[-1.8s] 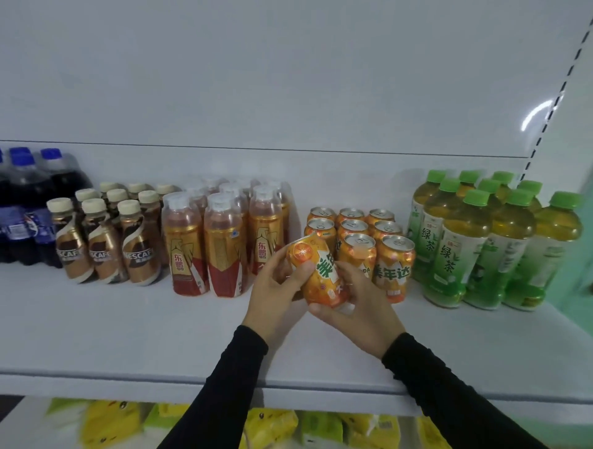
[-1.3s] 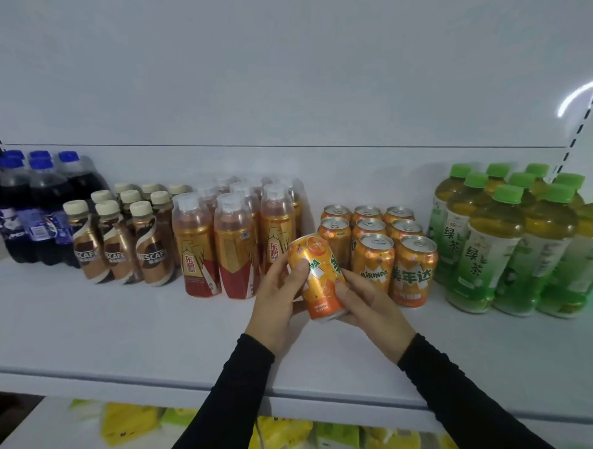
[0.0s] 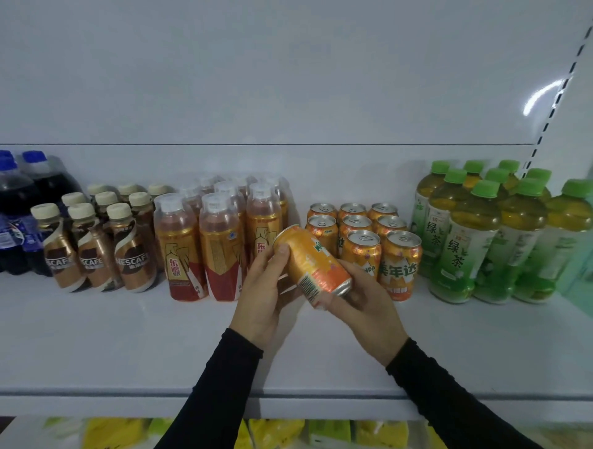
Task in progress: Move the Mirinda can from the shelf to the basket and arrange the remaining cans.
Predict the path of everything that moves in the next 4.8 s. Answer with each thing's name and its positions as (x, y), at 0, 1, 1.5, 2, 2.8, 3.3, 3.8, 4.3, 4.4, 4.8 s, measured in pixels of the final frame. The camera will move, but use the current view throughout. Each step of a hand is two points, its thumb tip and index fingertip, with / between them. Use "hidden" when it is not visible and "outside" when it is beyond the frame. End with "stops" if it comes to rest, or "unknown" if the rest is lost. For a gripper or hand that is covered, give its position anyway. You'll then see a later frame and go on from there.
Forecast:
orange Mirinda can: (312, 265) (316, 270) (322, 263) (320, 254) (322, 244) (313, 251) (324, 256) (323, 269) (322, 276) (398, 324)
left hand: (287, 247)/(291, 243) (297, 245)/(299, 243) (279, 238)/(292, 240) (324, 252)/(291, 215) (308, 230)/(317, 246) (306, 232)/(301, 229) (337, 268)/(323, 224) (341, 296)/(322, 244) (338, 300)/(318, 249) (397, 336)/(386, 283)
right hand: (317, 296)/(328, 261) (321, 291)/(325, 264) (323, 284)/(330, 262) (321, 288)/(334, 251) (307, 274)/(333, 223) (308, 285)/(331, 241) (309, 293)/(321, 250) (317, 304)/(332, 255) (327, 310)/(337, 260) (398, 362)/(441, 304)

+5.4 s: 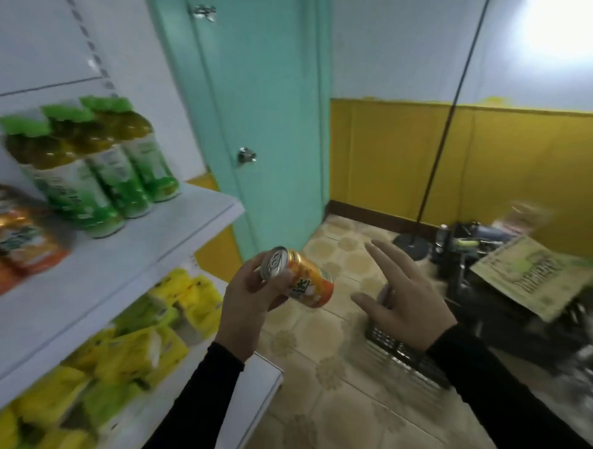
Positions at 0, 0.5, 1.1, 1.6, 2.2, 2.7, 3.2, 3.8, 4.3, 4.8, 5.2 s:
orange Mirinda can: (298, 277) (417, 252) (414, 268) (408, 306) (413, 308) (413, 309) (415, 304) (414, 303) (414, 303) hidden hidden
left hand: (288, 277)/(282, 255) (421, 252)/(411, 235) (421, 273)/(415, 262) (412, 310)/(407, 303) (417, 312)/(411, 306) (417, 313)/(410, 305) (417, 308)/(413, 304) (419, 231)/(413, 225) (373, 166)/(355, 165) (204, 184)/(166, 173) outside
right hand: (353, 293)/(364, 244) (469, 283)/(490, 262) (448, 291)/(458, 295) (431, 326)/(435, 328) (427, 330)/(433, 329) (427, 331)/(434, 329) (427, 331)/(435, 332) (437, 242)/(448, 240) (411, 171)/(415, 156) (278, 180)/(269, 152) (105, 250)/(108, 215)

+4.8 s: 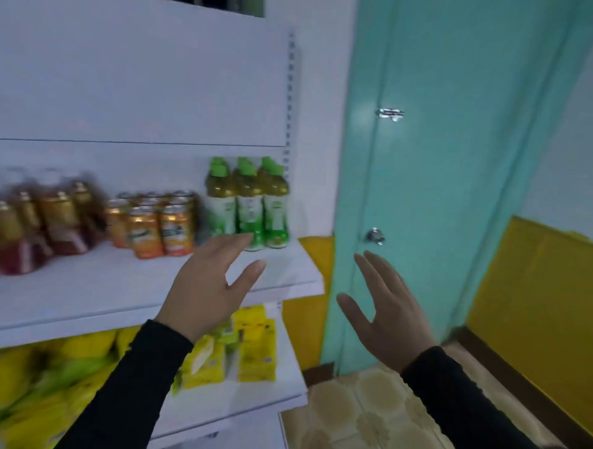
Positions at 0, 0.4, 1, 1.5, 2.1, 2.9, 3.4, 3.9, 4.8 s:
orange Mirinda can: (145, 232) (145, 232) (143, 231) (131, 238) (112, 235) (108, 235) (108, 231) (110, 226) (104, 231)
left hand: (263, 263)/(254, 238) (115, 256)/(114, 240) (147, 229)/(135, 214) (125, 224)/(121, 221) (82, 217)/(97, 214) (77, 218)/(87, 209) (73, 215)/(87, 207) (84, 209)/(90, 204) (71, 209)/(90, 208)
right hand: (340, 292)/(355, 258) (186, 271)/(211, 246) (160, 246)/(179, 232) (123, 255)/(147, 236) (88, 253)/(112, 236) (95, 251)/(117, 228) (88, 246)/(115, 224) (82, 243)/(112, 216) (94, 241)/(110, 222)

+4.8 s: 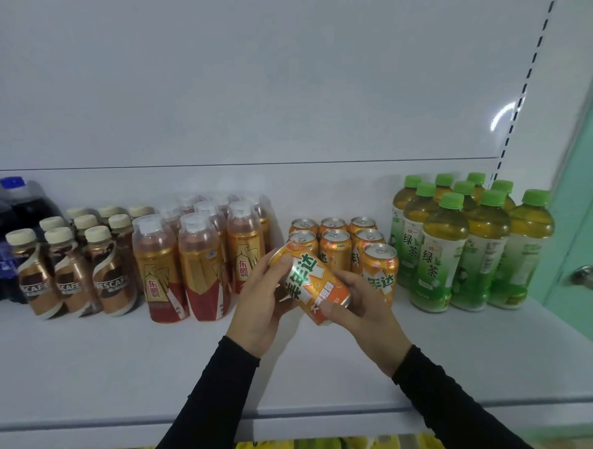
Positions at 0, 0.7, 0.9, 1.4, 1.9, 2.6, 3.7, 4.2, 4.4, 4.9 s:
orange Mirinda can: (310, 282) (310, 278) (310, 278) (315, 269) (313, 273) (317, 268) (314, 260) (313, 259) (318, 266) (324, 275)
left hand: (291, 259)/(296, 252) (295, 256)/(294, 251) (299, 255)/(291, 249) (281, 253)/(288, 248) (291, 252)/(284, 243) (297, 250)/(285, 232) (295, 235)/(310, 251) (317, 260)/(292, 220) (328, 267)/(308, 224) (337, 300)/(324, 247)
right hand: (323, 307)/(326, 275) (314, 298)/(317, 273) (297, 318)/(323, 261) (325, 290)/(326, 262) (299, 317)/(319, 261) (312, 309)/(328, 264) (303, 289)/(326, 243) (311, 285)/(319, 255) (308, 301)/(320, 264) (310, 313)/(331, 264)

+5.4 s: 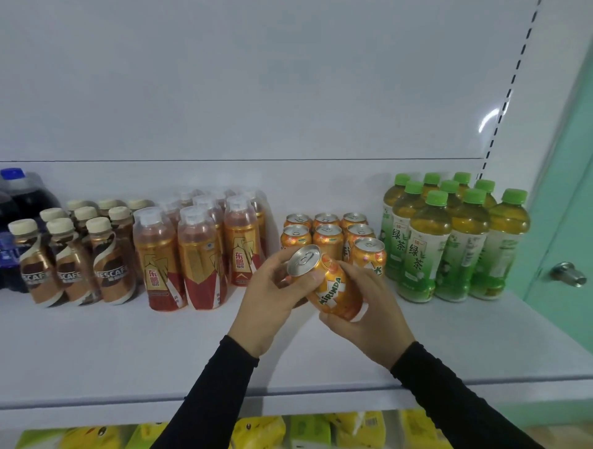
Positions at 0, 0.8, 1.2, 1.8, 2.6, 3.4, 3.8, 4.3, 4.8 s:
orange Mirinda can: (325, 282) outside outside outside outside outside outside outside outside
left hand: (320, 276)/(314, 252) outside outside outside outside outside outside outside outside
right hand: (321, 316)/(334, 264) outside unknown

